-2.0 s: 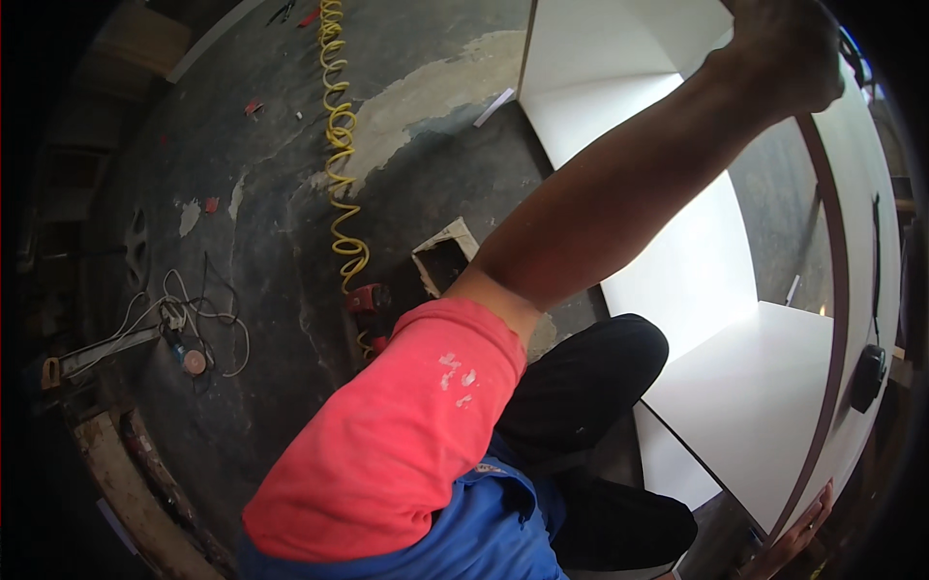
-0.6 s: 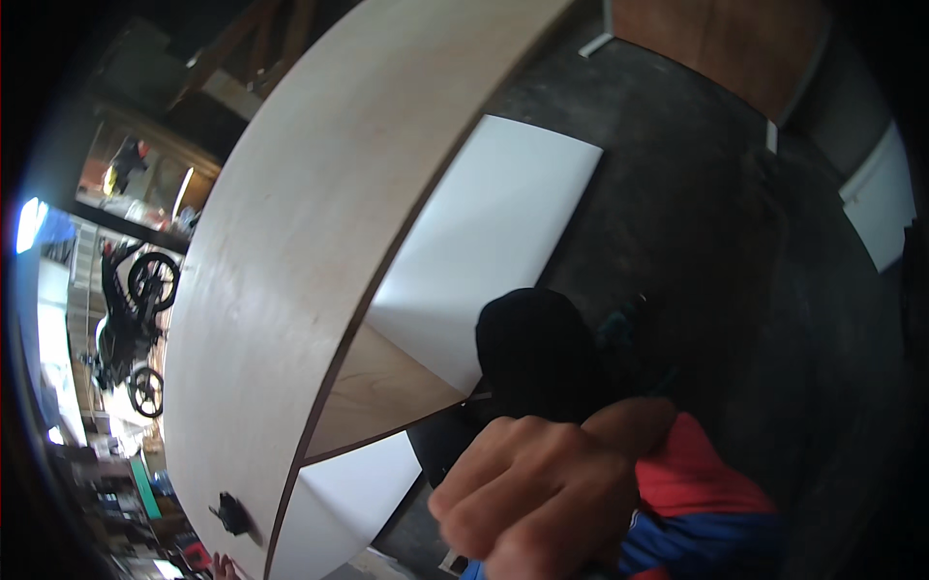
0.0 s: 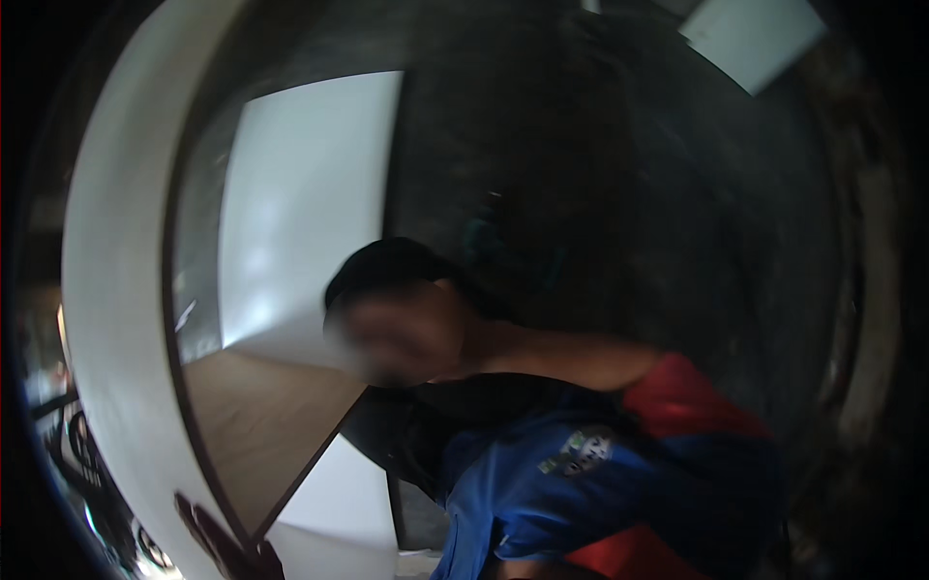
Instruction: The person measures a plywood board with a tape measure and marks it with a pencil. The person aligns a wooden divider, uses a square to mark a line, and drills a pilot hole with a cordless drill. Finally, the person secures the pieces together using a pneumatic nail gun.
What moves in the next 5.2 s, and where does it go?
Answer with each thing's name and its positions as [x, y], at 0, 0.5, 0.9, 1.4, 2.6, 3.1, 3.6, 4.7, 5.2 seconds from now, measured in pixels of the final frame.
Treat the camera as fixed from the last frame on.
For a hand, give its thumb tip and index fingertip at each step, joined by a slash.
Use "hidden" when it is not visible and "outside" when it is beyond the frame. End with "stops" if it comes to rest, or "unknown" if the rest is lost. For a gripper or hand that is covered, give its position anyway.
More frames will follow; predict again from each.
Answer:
left hand: [254, 519]/[192, 485] [275, 510]/[220, 467] [305, 478]/[266, 440] [370, 422]/[373, 420] [412, 46]/[412, 64] outside [341, 47]/[347, 55] outside outside
right hand: [379, 339]/[363, 317] [451, 380]/[483, 361] [520, 366]/[554, 365] [746, 233]/[740, 259] [646, 2]/[658, 10] outside outside [51, 213]/[53, 214] unknown

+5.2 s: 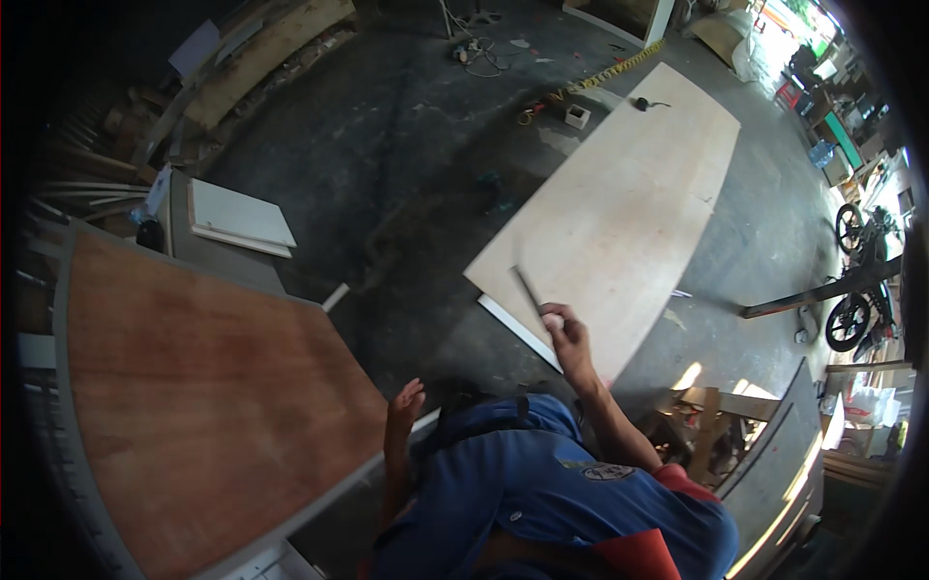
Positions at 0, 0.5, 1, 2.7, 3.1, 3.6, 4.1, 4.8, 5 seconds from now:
metal try square: [534, 299] [315, 214] [265, 160] [609, 109] [607, 132] [603, 127] stops
black marking pen: hidden hidden [281, 192] hidden hidden [589, 127] stops
left hand: [423, 391]/[416, 376] [337, 243]/[344, 234] [286, 170]/[285, 170] [586, 94]/[608, 108] [599, 115]/[619, 132] [599, 117]/[615, 141] stops
right hand: [548, 316]/[546, 309] [357, 262]/[362, 254] [396, 132]/[399, 134] [587, 99]/[583, 99] [599, 129]/[596, 129] [600, 128]/[598, 127] [599, 129]/[598, 127] [599, 127]/[597, 127] [589, 128]/[588, 127]

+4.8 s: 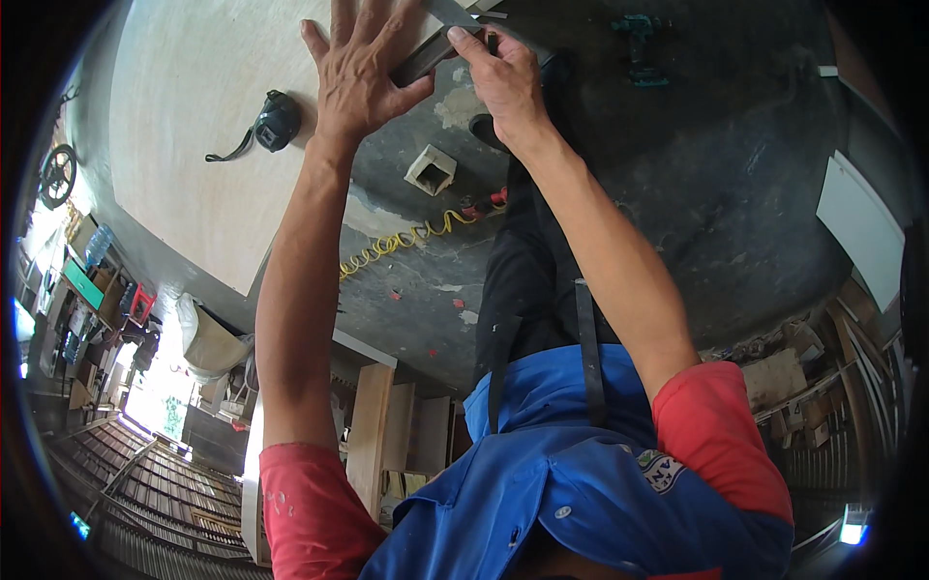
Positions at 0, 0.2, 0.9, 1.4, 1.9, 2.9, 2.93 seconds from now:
metal try square: [449, 20] [452, 22] [453, 15] [448, 9] outside outside outside
black marking pen: [491, 42] [493, 39] [505, 28] [494, 22] outside [578, 344] [578, 337]
right hand: [453, 31]/[455, 43] [499, 25]/[484, 49] [495, 27]/[493, 11] [481, 19]/[478, 6] outside [585, 329]/[593, 327] [589, 332]/[596, 330]

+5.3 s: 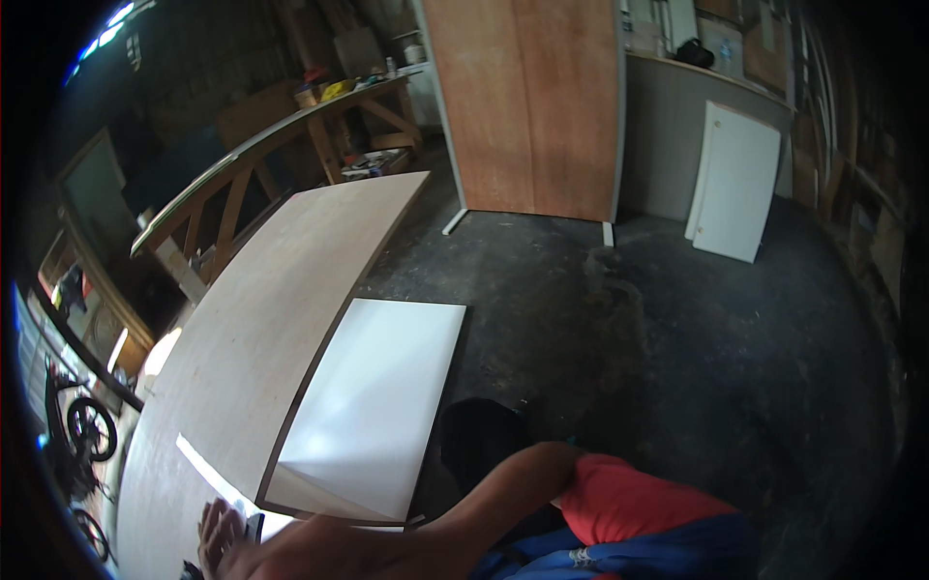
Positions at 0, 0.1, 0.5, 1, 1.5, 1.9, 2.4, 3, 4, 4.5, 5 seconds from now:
metal try square: [229, 493] [223, 497] [224, 495] [219, 496] outside outside outside hidden outside stops
left hand: [261, 558]/[230, 514] [267, 561]/[232, 513] [276, 569]/[243, 522] [266, 552]/[244, 516] outside outside outside [237, 549]/[211, 529] outside outside outside
right hand: outside [546, 535]/[421, 575] unknown

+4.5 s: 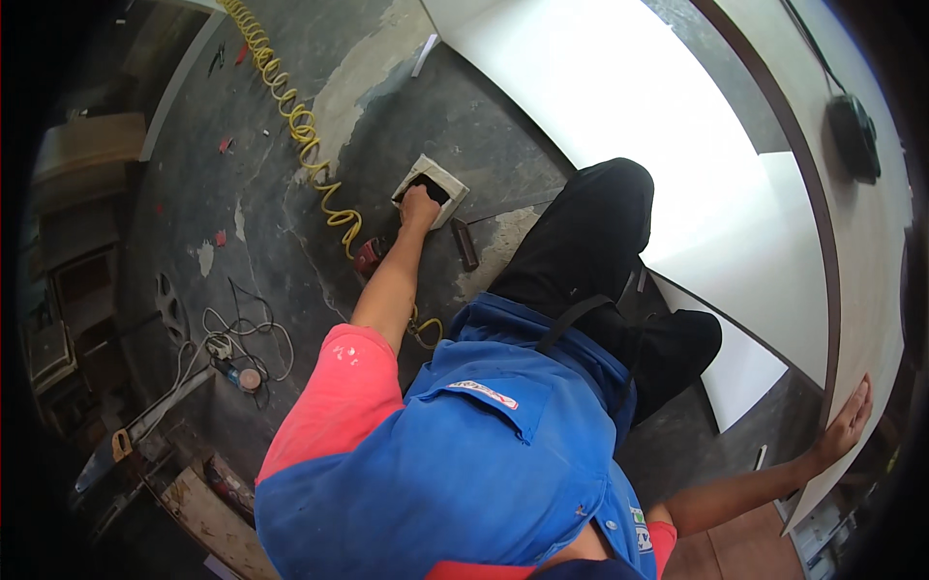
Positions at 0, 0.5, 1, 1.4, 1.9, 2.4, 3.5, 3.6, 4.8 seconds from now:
teal cordless drill: hidden hidden hidden hidden [686, 478] [615, 387] outside outside [762, 538]
small screw: hidden hidden hidden hidden [689, 149] [870, 351] [856, 364] [856, 364] [838, 380]
left hand: [428, 194]/[426, 186] [424, 197]/[416, 187] [424, 194]/[420, 191] [415, 179]/[413, 172] [667, 166]/[686, 139] [878, 356]/[880, 351] [854, 374]/[853, 365] [854, 378]/[853, 368] [828, 378]/[833, 383]
right hand: [862, 389]/[866, 372] [866, 387]/[869, 372] [866, 389]/[868, 374] [862, 395]/[869, 379] [808, 447]/[820, 452] [600, 385]/[613, 399] [709, 576]/[702, 571] [715, 579]/[709, 574] [737, 547]/[781, 534]

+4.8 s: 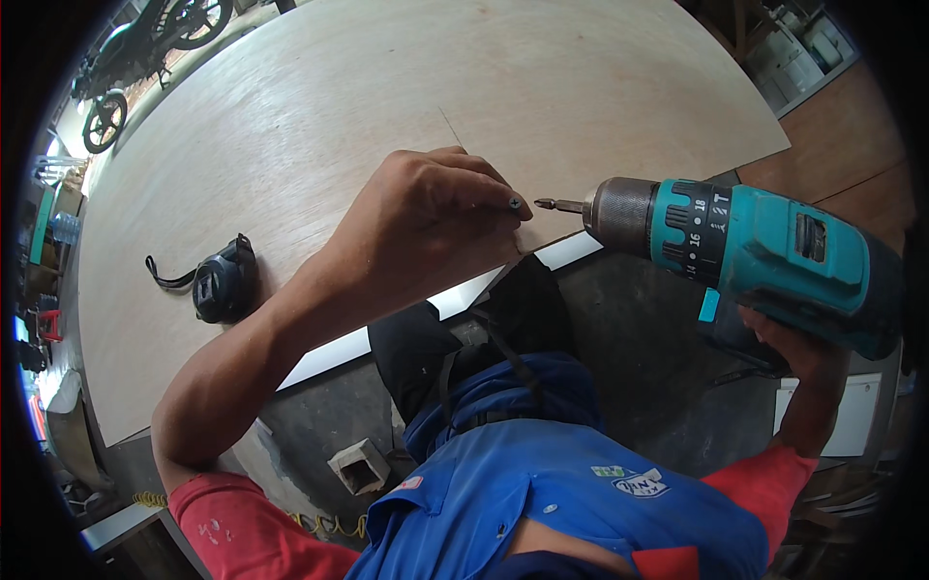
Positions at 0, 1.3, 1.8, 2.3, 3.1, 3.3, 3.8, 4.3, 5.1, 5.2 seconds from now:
teal cordless drill: [762, 254] [747, 238] [721, 111] [684, 62] [651, 85] [627, 88] [630, 88] [654, 86] [653, 101] [644, 100]
small screw: [515, 206] [517, 201] [518, 197] [526, 205] [518, 211] [513, 218] [505, 221] [505, 225] stops
left hand: [505, 233]/[518, 215] [505, 226]/[517, 209] [514, 228]/[524, 206] [515, 228]/[523, 209] [511, 232]/[519, 203] [510, 323]/[512, 288] [456, 251]/[441, 228] [462, 258]/[451, 238] [474, 260]/[450, 231] [470, 261]/[446, 231]
right hand: [744, 327]/[757, 242] [755, 312]/[758, 233] [788, 202]/[762, 123] [783, 225]/[753, 156] [773, 217]/[738, 155] [765, 198]/[728, 138] [742, 148]/[694, 96] [738, 145]/[688, 102] [738, 122]/[688, 90] [729, 116]/[680, 86]

